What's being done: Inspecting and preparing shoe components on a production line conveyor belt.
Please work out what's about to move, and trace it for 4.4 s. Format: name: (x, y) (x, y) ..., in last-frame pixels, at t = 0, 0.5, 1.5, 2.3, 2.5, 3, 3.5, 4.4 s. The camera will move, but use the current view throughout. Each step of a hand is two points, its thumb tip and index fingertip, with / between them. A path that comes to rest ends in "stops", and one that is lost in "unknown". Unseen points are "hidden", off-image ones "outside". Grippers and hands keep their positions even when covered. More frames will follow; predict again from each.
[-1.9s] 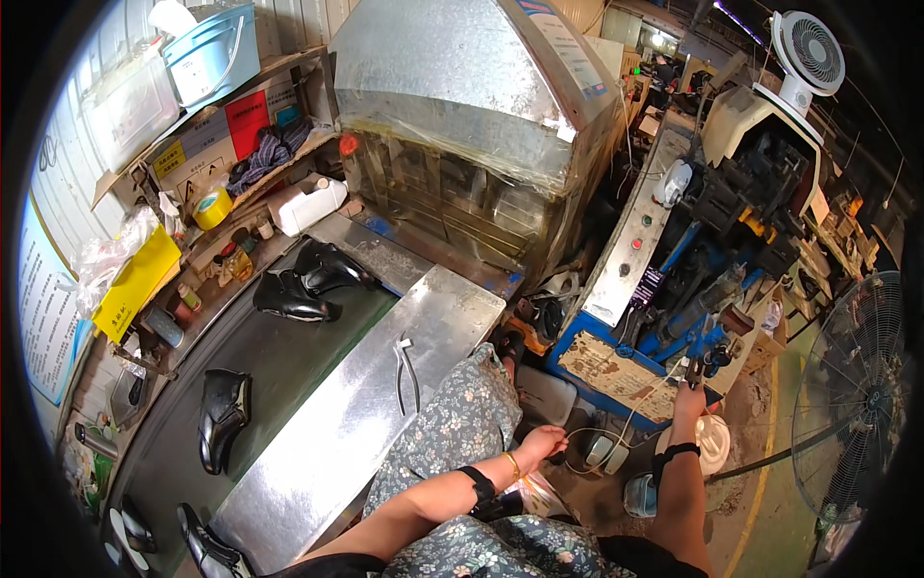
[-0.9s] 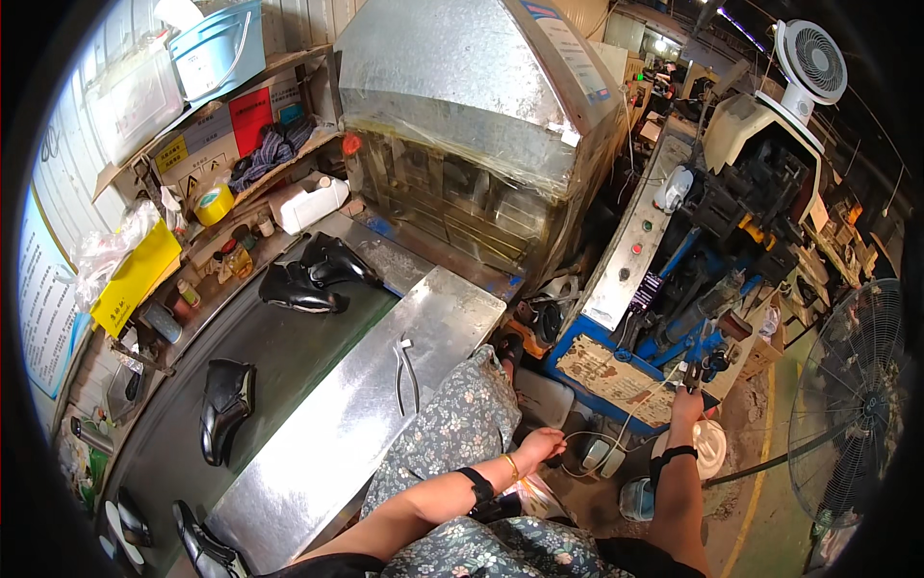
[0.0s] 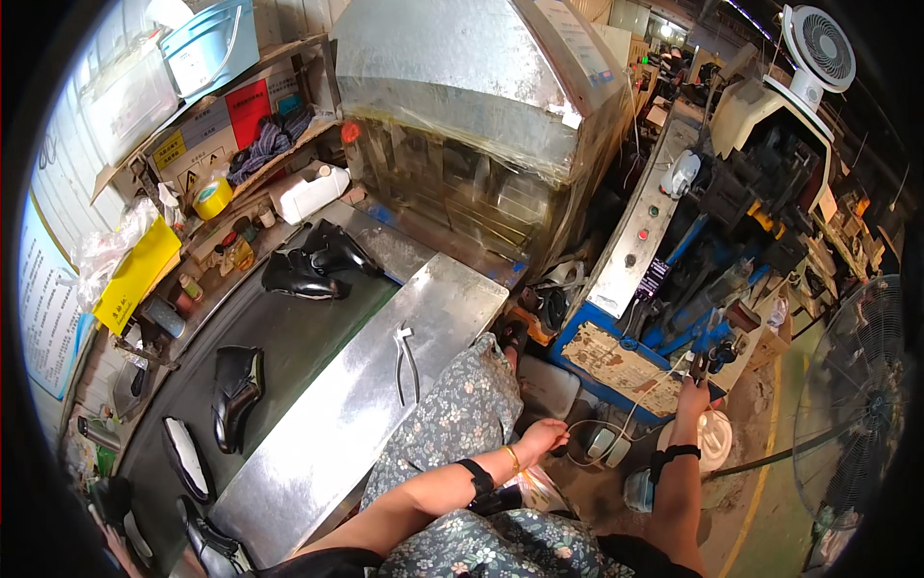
black leather shoe with white insole: (338, 249) (338, 249) (338, 249) (339, 238) (339, 236) (397, 313) (490, 458) (413, 449)
left hand: (563, 426)/(567, 427) (564, 425)/(568, 426) (541, 378)/(551, 374) (367, 260)/(336, 270) (365, 262)/(330, 269) (347, 401)/(350, 363) (464, 423)/(435, 362) (493, 376)/(487, 345)
right hand: (692, 377)/(693, 379) (690, 378)/(694, 381) (693, 375)/(696, 383) (693, 388)/(691, 397) (691, 388)/(689, 397) (577, 369)/(593, 345) (480, 388)/(477, 375) (515, 415)/(508, 399)

